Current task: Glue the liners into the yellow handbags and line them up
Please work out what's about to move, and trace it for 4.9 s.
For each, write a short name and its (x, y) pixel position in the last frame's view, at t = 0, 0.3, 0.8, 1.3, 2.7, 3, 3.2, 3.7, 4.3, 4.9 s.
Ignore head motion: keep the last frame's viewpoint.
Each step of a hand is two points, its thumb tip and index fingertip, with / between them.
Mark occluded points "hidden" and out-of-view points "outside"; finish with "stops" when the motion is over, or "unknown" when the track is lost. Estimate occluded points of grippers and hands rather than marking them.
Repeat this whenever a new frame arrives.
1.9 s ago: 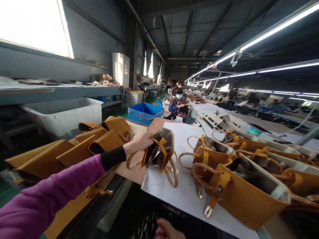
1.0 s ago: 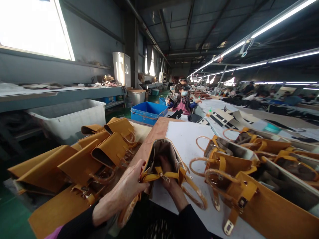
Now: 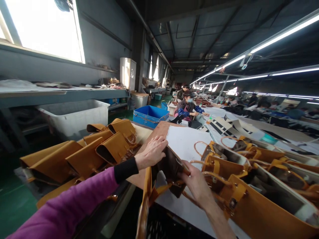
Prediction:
yellow handbag with brown liner: (163, 175) (169, 183) (172, 182) (171, 185) (171, 183) (170, 183) (169, 181) (169, 177) (170, 174) (170, 174)
left hand: (163, 154)/(165, 151) (167, 158)/(171, 158) (166, 162)/(166, 166) (171, 163)/(179, 162) (176, 170)/(181, 177) unknown
right hand: (182, 174)/(176, 164) (192, 182)/(186, 171) (194, 175)/(188, 167) (191, 177)/(188, 173) (192, 176)/(189, 167) (191, 170)/(188, 170) (191, 168)/(189, 170) (191, 166)/(187, 165) (191, 164)/(186, 163) (192, 164)/(188, 164)

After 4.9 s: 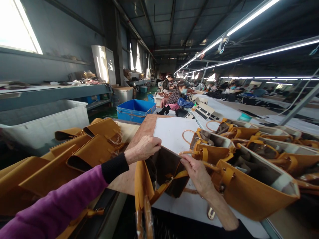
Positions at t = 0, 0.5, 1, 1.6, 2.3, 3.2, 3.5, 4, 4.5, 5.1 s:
yellow handbag with brown liner: (159, 175) (158, 176) (158, 175) (156, 175) (156, 177) (156, 180) (164, 191) (162, 188) (155, 187) (147, 189)
left hand: (158, 147)/(157, 150) (158, 147)/(156, 150) (156, 148)/(156, 151) (155, 148)/(156, 150) (158, 151)/(159, 153) (157, 152)/(158, 154) (166, 157)/(171, 159) (145, 198)/(139, 162) (131, 169)/(137, 164) (128, 172)/(132, 165)
right hand: (181, 159)/(177, 159) (176, 163)/(176, 160) (177, 157)/(176, 161) (164, 147)/(163, 151) (166, 154)/(165, 159) (176, 161)/(176, 168) (168, 163)/(167, 159) (162, 154)/(157, 148) (172, 165)/(168, 165) (160, 160)/(163, 166)

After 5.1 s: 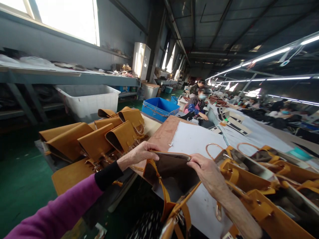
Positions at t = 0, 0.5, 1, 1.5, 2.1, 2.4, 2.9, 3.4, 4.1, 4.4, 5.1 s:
yellow handbag with brown liner: (172, 182) (171, 181) (171, 179) (173, 180) (177, 183) (178, 187) (180, 187) (180, 186) (181, 187) (181, 185) (181, 183)
left hand: (159, 160)/(162, 156) (161, 159)/(163, 156) (165, 156)/(162, 157) (175, 153)/(173, 154) (183, 155)/(183, 157) (182, 158)/(182, 160) (185, 158)/(180, 159) (185, 157)/(180, 160) (185, 158)/(181, 161) (186, 159)/(181, 162) (191, 157)/(187, 158)
right hand: (189, 162)/(191, 168) (189, 158)/(192, 165) (190, 157)/(191, 165) (190, 156)/(190, 161) (192, 167)/(188, 154) (204, 173)/(197, 172) (199, 164)/(197, 161) (197, 162)/(195, 159) (196, 160)/(194, 164) (197, 158)/(198, 160) (199, 159)/(194, 161)

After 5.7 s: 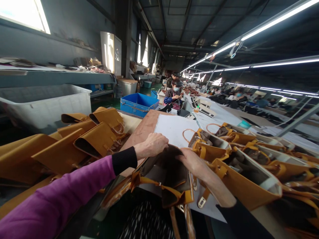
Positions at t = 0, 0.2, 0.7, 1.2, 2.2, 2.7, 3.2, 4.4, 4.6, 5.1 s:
yellow handbag with brown liner: (163, 176) (165, 175) (166, 180) (162, 174) (181, 179) (175, 168) (166, 161) (157, 163) (155, 168) (157, 166)
left hand: (166, 145)/(163, 147) (164, 144)/(162, 146) (165, 146)/(163, 148) (151, 156)/(148, 159) (140, 152)/(139, 150) (151, 152)/(151, 149) (149, 143)/(153, 141) unknown
right hand: (178, 156)/(175, 156) (181, 164)/(180, 169) (186, 176)/(187, 188) (180, 165)/(185, 165) (197, 160)/(195, 158) (176, 165)/(177, 167) (182, 173)/(182, 169) (175, 158)/(177, 164) (178, 161)/(178, 166) (185, 159)/(184, 164)

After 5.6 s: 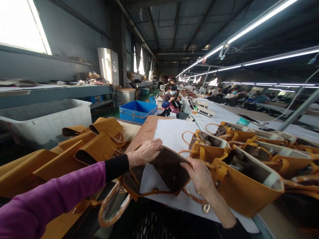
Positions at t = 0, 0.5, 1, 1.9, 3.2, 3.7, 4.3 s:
left hand: (157, 151)/(158, 152) (158, 155)/(158, 159) (154, 148)/(154, 150) (156, 147)/(156, 150) (157, 145)/(158, 148) (157, 144)/(162, 143) (164, 144)/(164, 147)
right hand: (182, 163)/(186, 169) (183, 162)/(185, 167) (176, 163)/(176, 153) (174, 152)/(175, 155) (171, 148)/(172, 152) (173, 148)/(171, 149) (170, 147)/(169, 151)

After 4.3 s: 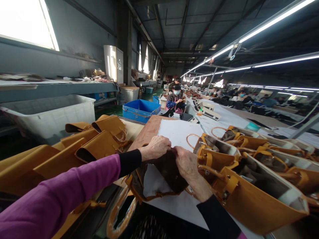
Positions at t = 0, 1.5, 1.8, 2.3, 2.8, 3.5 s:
yellow handbag with brown liner: (157, 173) (161, 173) (161, 173) (161, 172) (176, 191) (177, 195)
left hand: (169, 148)/(168, 150) (178, 157)/(178, 159) (181, 158)/(179, 160) (180, 158)/(179, 161) (159, 176)/(160, 155) (164, 156)/(167, 155)
right hand: (175, 151)/(173, 155) (187, 163)/(184, 165) (187, 161)/(183, 162) (186, 160)/(184, 164) (207, 187)/(207, 194) (183, 164)/(181, 158)

